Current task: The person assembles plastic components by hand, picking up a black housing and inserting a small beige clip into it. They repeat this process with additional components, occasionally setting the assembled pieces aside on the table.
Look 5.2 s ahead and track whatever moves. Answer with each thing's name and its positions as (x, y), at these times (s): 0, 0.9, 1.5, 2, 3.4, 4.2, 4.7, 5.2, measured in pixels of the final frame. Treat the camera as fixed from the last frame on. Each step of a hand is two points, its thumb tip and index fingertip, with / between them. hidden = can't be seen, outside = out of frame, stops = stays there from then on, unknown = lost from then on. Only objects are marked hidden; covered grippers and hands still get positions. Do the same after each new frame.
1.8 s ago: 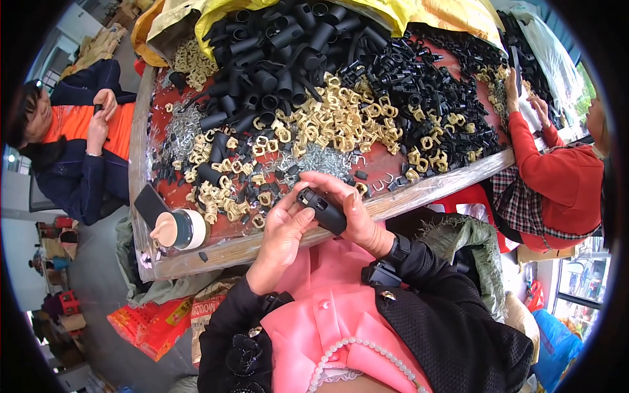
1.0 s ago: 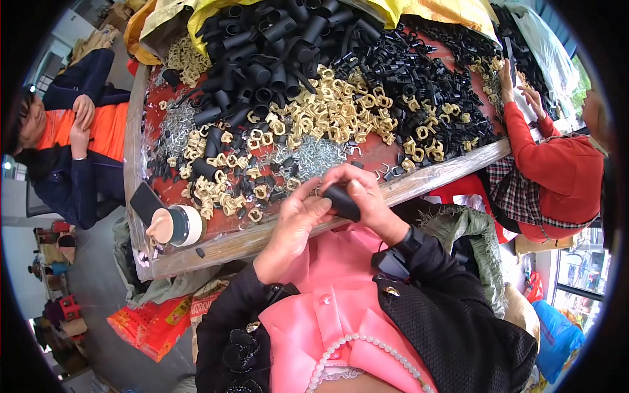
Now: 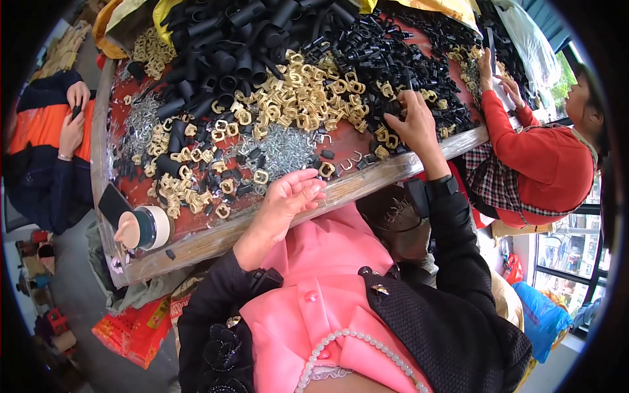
small black plastic insert: hidden (297, 168) (286, 179) (286, 190) (302, 177) (308, 182) (294, 183) (289, 181)
left hand: (316, 185)/(317, 174) (297, 173)/(304, 165) (294, 183)/(295, 174) (305, 188)/(303, 182) (294, 185)/(303, 178) (297, 189)/(308, 184) (284, 184)/(292, 184) (278, 185)/(287, 180)
right hand: (390, 115)/(401, 98) (323, 188)/(318, 177) (338, 147)/(338, 142) (307, 185)/(309, 182) (311, 196)/(306, 190) (311, 196)/(309, 185) (333, 169)/(327, 156) (364, 129)/(362, 119)

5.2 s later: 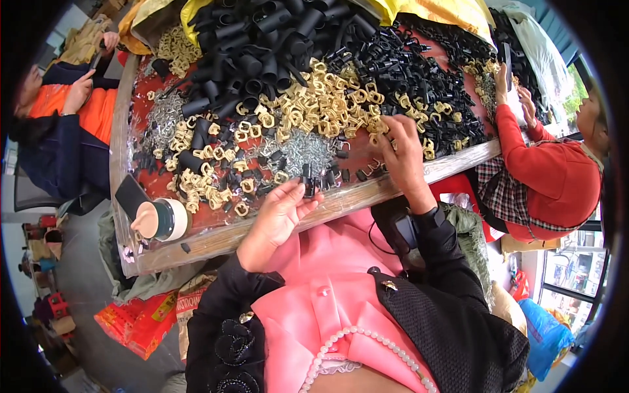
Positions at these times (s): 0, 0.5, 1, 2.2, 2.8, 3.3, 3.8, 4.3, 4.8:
right hand: (383, 137)/(381, 128) (339, 155)/(336, 147) (338, 158)/(339, 153) (344, 147)/(343, 143) (346, 146)/(347, 144) (328, 171)/(333, 172) (324, 180)/(329, 178) (320, 184)/(321, 177) (321, 183)/(319, 176)

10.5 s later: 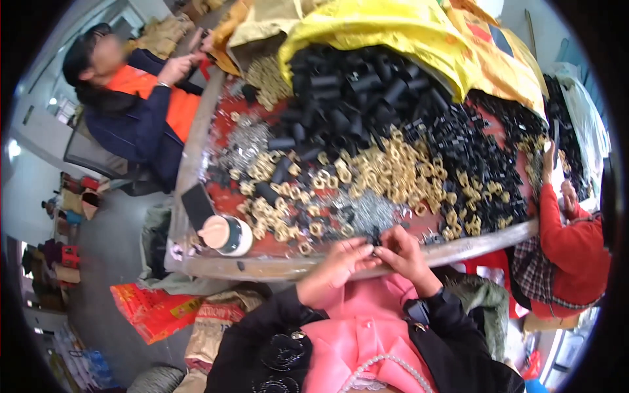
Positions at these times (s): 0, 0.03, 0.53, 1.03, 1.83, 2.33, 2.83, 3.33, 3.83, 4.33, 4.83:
small black plastic insert: (374, 241) (373, 235) (369, 234) (366, 231) (364, 235) (362, 235) (366, 234) (370, 239) (364, 234) (365, 230) (369, 231)
beige plastic clip: hidden hidden hidden (380, 235) (377, 239) (376, 237) (382, 238) (368, 240) (362, 242) (363, 238) (367, 239)
small black plastic pad: hidden hidden hidden hidden hidden hidden hidden hidden (410, 236) (398, 219) (385, 231)
right hand: (375, 248)/(383, 242) (375, 247)/(382, 240) (413, 208)/(418, 199) (383, 238)/(384, 224) (380, 240)/(375, 235) (380, 238)/(375, 234) (388, 235)/(384, 231) (375, 240)/(377, 232) (424, 230)/(427, 223) (405, 226)/(405, 220) (391, 234)/(387, 232)

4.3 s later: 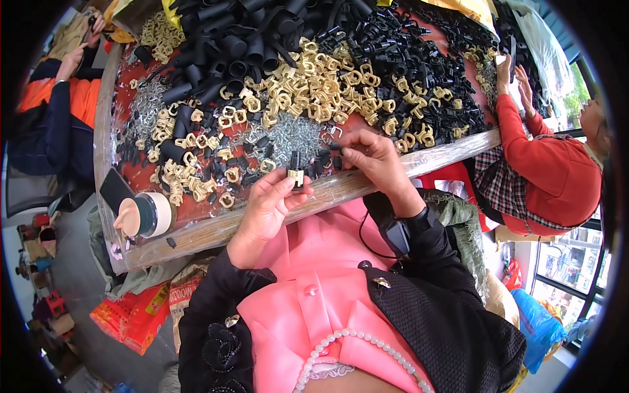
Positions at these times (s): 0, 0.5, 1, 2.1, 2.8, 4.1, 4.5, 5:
small black plastic insert: (296, 168) (300, 167) (304, 169) (310, 175) (310, 176) hidden hidden hidden
beige plastic clip: (296, 178) (300, 177) (304, 179) (302, 189) (305, 186) hidden hidden hidden
small black plastic pad: (335, 146) (321, 164) (316, 178) hidden hidden hidden hidden hidden
black plastic tube housing: hidden hidden hidden hidden (336, 57) (324, 202) (327, 212) (327, 203)
left hand: (288, 179)/(298, 172) (291, 178)/(301, 170) (297, 181)/(304, 169) (295, 189)/(309, 188) (297, 184)/(306, 175) (307, 201)/(310, 190) (305, 196)/(311, 189) (318, 209)/(316, 176)
right hand: (345, 153)/(344, 146) (328, 166)/(323, 164) (318, 179)/(314, 164) (306, 115)/(305, 101) (338, 48)/(339, 51) (317, 220)/(312, 191) (324, 240)/(304, 183) (337, 241)/(306, 171)

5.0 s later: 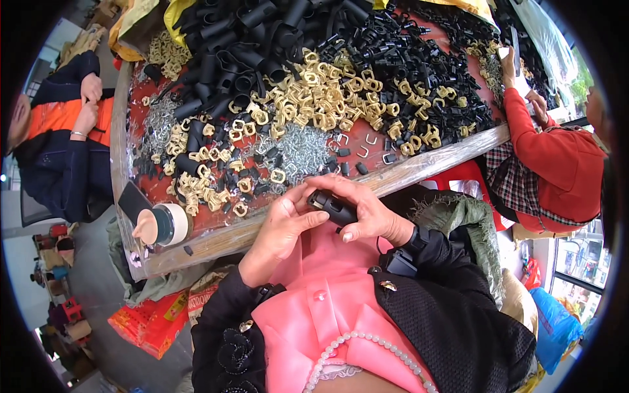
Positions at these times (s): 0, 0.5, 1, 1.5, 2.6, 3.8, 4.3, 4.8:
black plastic tube housing: (333, 208) (331, 198) (331, 197) (337, 194) hidden hidden hidden hidden
small black plastic insert: hidden hidden hidden hidden hidden (316, 190) (289, 184) (286, 182)
left hand: (325, 214)/(323, 183) (321, 205)/(319, 175) (318, 202)/(318, 174) (324, 196)/(323, 172) (328, 189)/(331, 175) (314, 205)/(325, 188) (311, 186)/(306, 174) (306, 178)/(302, 175)
right hand: (343, 245)/(312, 179) (335, 231)/(312, 173) (331, 229)/(314, 176) (332, 219)/(324, 182) (421, 85)/(431, 81) (341, 151)/(341, 144) (313, 171)/(317, 167) (309, 172)/(307, 169)

